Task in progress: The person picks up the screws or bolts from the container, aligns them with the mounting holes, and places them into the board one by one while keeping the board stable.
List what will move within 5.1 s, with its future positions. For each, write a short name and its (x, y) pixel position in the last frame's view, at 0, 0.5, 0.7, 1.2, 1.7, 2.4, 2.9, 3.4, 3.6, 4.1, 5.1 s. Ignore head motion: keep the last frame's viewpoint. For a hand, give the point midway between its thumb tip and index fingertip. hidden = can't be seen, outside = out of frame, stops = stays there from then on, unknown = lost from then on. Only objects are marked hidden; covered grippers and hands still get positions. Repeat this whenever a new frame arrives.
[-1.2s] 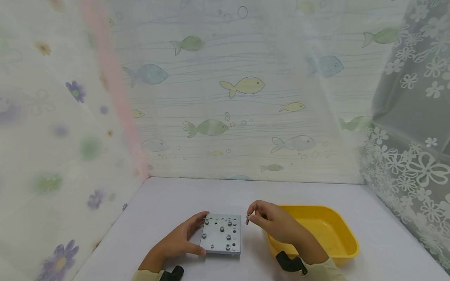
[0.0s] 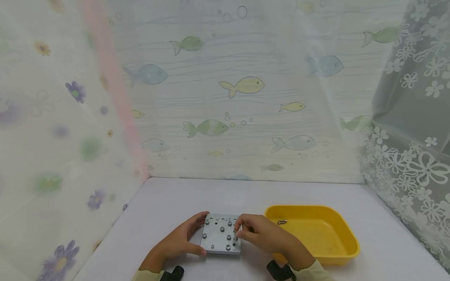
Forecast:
right hand: (234, 232) (231, 237) (230, 238) (230, 239) (230, 240) (230, 243) (231, 243) (231, 244) (231, 245) (231, 245) (233, 238)

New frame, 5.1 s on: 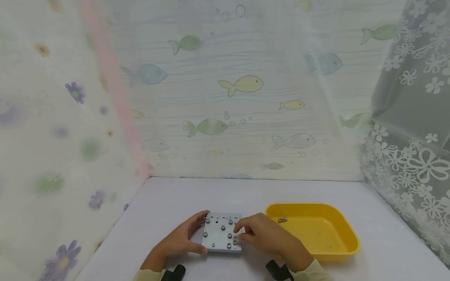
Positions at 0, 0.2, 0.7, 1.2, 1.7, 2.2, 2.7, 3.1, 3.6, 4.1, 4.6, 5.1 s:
small silver screw: (283, 219) (283, 219) (283, 219) (283, 219) (283, 219) (283, 219) (283, 219) (283, 220) (283, 221) (286, 219) (283, 211) (272, 207)
right hand: (234, 237) (236, 231) (246, 218) (263, 212) (275, 210) (281, 217) (284, 221) (285, 223) (286, 223) (285, 219) (283, 209) (273, 204)

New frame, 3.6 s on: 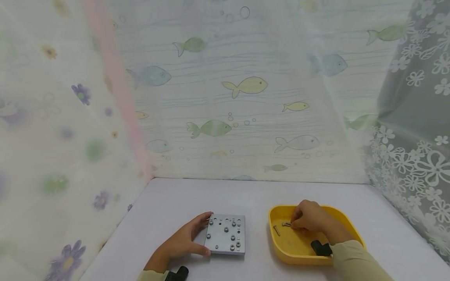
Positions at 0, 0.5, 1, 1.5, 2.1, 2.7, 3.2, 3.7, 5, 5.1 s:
small silver screw: (288, 223) (290, 221) (287, 213) (277, 209) (259, 212) (247, 220) (240, 226) (238, 230) stops
right hand: (290, 226) (290, 221) (287, 211) (277, 206) (259, 210) (245, 218) (240, 224) (236, 228) (235, 233) (235, 233)

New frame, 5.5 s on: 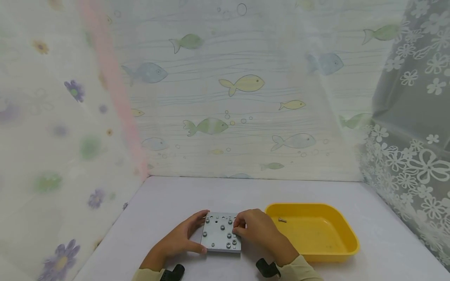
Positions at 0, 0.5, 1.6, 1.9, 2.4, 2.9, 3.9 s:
right hand: (232, 231) (231, 228) (254, 215) (263, 215) (272, 221) (272, 225) (277, 232)

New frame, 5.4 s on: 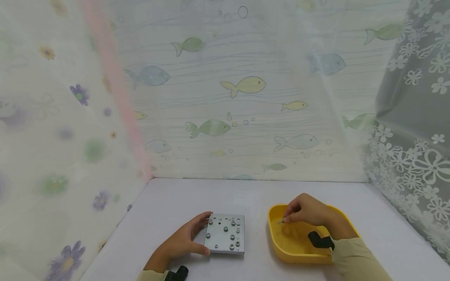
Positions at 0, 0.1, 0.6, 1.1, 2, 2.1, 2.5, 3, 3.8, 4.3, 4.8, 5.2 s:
long thin silver screw: (282, 222) (283, 219) (279, 203) (270, 189) (235, 203) (233, 205) (225, 211) (222, 216) (220, 220) stops
right hand: (283, 219) (283, 217) (282, 202) (273, 191) (237, 204) (234, 204) (226, 210) (221, 214) (217, 219) stops

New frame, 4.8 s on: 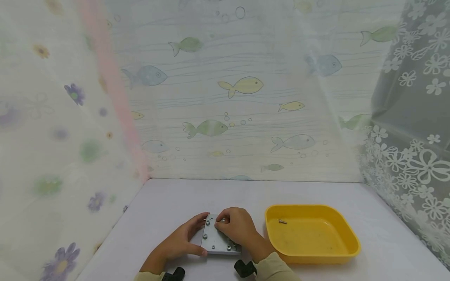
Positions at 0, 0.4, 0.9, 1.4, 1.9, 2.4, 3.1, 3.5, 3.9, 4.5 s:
right hand: (214, 222) (215, 223) (215, 224) (216, 221) (223, 216) (242, 213) (264, 214) (271, 215) (278, 219) (282, 226)

